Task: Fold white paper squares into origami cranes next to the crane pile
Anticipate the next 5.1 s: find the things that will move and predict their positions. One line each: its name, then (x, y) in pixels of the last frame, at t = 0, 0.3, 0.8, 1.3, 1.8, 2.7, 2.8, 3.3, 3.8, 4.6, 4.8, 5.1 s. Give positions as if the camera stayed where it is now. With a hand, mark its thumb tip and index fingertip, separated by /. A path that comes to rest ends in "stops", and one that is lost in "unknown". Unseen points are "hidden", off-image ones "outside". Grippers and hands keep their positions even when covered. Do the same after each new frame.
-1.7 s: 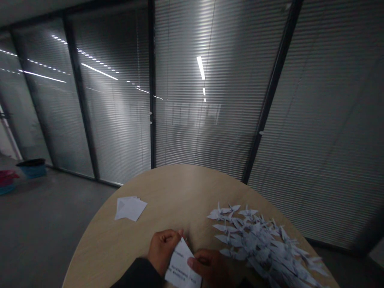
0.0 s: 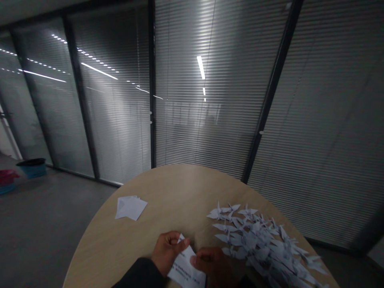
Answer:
folded white printed paper: (187, 266) (187, 264) (187, 264) (186, 260) (187, 260) (186, 262) (186, 261) (184, 259) (191, 252) (195, 259) (192, 267) (195, 267)
left hand: (193, 239)/(185, 250) (195, 245)/(186, 248) (197, 250)/(185, 250) (195, 244)/(183, 246) (193, 240)/(183, 243) (191, 239)/(186, 243) (190, 236)/(186, 243) (183, 228)/(182, 239) (182, 223)/(182, 241) (186, 226)/(187, 241) (193, 239)/(191, 254) (197, 254)/(193, 264)
right hand: (189, 258)/(193, 272) (190, 255)/(193, 269) (192, 252)/(196, 267) (195, 250)/(193, 261) (197, 250)/(198, 261) (195, 251)/(195, 263) (196, 250)/(195, 262) (197, 249)/(196, 260) (203, 237)/(202, 248) (206, 238)/(200, 242) (201, 242)/(194, 245) (200, 242)/(195, 235)

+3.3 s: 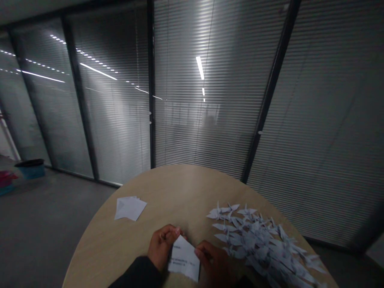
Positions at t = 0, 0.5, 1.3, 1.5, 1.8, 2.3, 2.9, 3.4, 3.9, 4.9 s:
folded white printed paper: (184, 258) (190, 252) (194, 258) (192, 266) (194, 267) (184, 243) (186, 243) (190, 248) (192, 250) (192, 251)
left hand: (182, 228)/(182, 238) (181, 223)/(181, 240) (185, 226)/(187, 241) (192, 238)/(190, 253) (196, 254)/(193, 263) (184, 232)/(182, 242) (190, 243)/(192, 248) (195, 250)/(197, 253) (196, 252)/(200, 260) (197, 254)/(200, 259)
right hand: (196, 248)/(195, 260) (202, 237)/(201, 248) (205, 237)/(199, 242) (200, 242)/(193, 245) (199, 242)/(195, 234) (196, 253)/(187, 255) (195, 251)/(195, 253) (196, 250)/(198, 253) (197, 251)/(199, 243) (196, 250)/(200, 232)

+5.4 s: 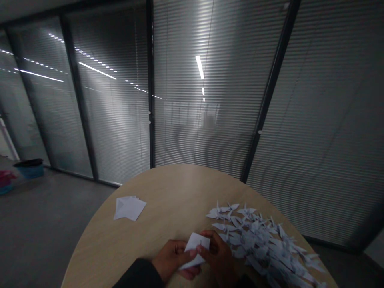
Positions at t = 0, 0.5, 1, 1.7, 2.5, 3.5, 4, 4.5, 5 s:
folded white printed paper: (196, 248) (201, 241) (201, 241) (204, 236) (197, 246) (194, 252) (193, 251) (189, 240) (191, 240)
left hand: (198, 255)/(201, 261) (195, 254)/(196, 259) (197, 253)/(196, 264) (193, 245)/(193, 236) (201, 263)/(199, 268) (204, 268)/(197, 274) (203, 260)/(197, 274) (197, 248)/(195, 257) (198, 249)/(195, 259)
right hand: (198, 246)/(201, 238) (205, 237)/(208, 230) (205, 237)/(208, 231) (209, 232)/(213, 228) (201, 242)/(205, 235) (197, 251)/(198, 240) (196, 249)/(197, 236) (195, 248)/(198, 232) (198, 247)/(200, 231)

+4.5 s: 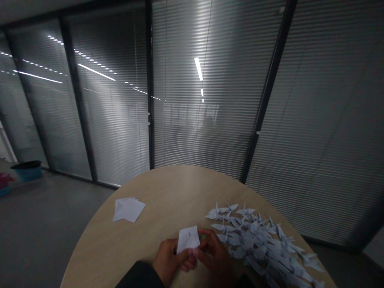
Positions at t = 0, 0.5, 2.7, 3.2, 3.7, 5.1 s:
folded white printed paper: (188, 240) (190, 240) (199, 232) (193, 238) (194, 238) (191, 238)
left hand: (196, 248)/(194, 257) (197, 249)/(194, 259) (194, 246)/(191, 257) (189, 247)/(188, 226) (186, 239)/(184, 224) (194, 250)/(197, 239)
right hand: (194, 248)/(197, 232) (197, 247)/(199, 231) (201, 240)/(205, 253) (197, 245)/(199, 254) (197, 245)/(198, 252) (193, 247)/(198, 230)

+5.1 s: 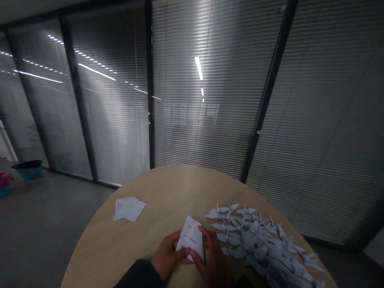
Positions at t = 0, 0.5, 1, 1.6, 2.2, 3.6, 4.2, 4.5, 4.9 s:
folded white printed paper: (191, 238) (190, 238) (192, 238) (193, 238) (195, 264) (188, 255) (182, 256) stops
left hand: (194, 250)/(197, 239) (193, 247)/(195, 237) (191, 247)/(193, 235) (190, 246)/(192, 236) (193, 251)/(192, 235) (186, 233)/(190, 244) (182, 231)/(187, 239) stops
right hand: (193, 247)/(198, 230) (199, 244)/(199, 229) (205, 236)/(205, 228) (205, 235)/(205, 229) (201, 241)/(194, 237) (200, 242)/(195, 242) (198, 252)/(191, 249) (194, 253)/(190, 251) (194, 258)/(186, 255)

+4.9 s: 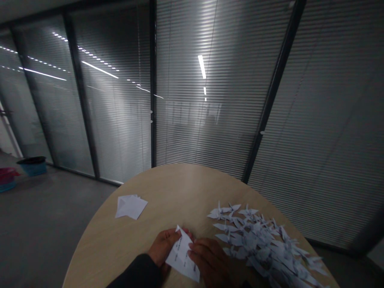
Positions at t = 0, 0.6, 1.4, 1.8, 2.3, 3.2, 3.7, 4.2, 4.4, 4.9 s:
folded white printed paper: (182, 256) (181, 255) (181, 258) (181, 258) (180, 251) (186, 263) (185, 266) (183, 267) (184, 267) (185, 263)
left hand: (185, 231)/(189, 237) (182, 224)/(188, 234) (186, 231)/(188, 239) (187, 231)/(189, 239) (185, 228)/(184, 237) (192, 233)/(190, 241) (189, 233)/(186, 245) (190, 234)/(184, 246) (190, 235)/(185, 248) (188, 229)/(187, 235)
right hand: (197, 258)/(189, 254) (195, 260)/(187, 256) (196, 262)/(188, 258) (195, 263)/(188, 258) (192, 259)/(187, 247) (190, 251)/(187, 262) (189, 255)/(186, 267) (188, 257)/(184, 269) (188, 258)/(184, 269) (190, 250)/(191, 263)

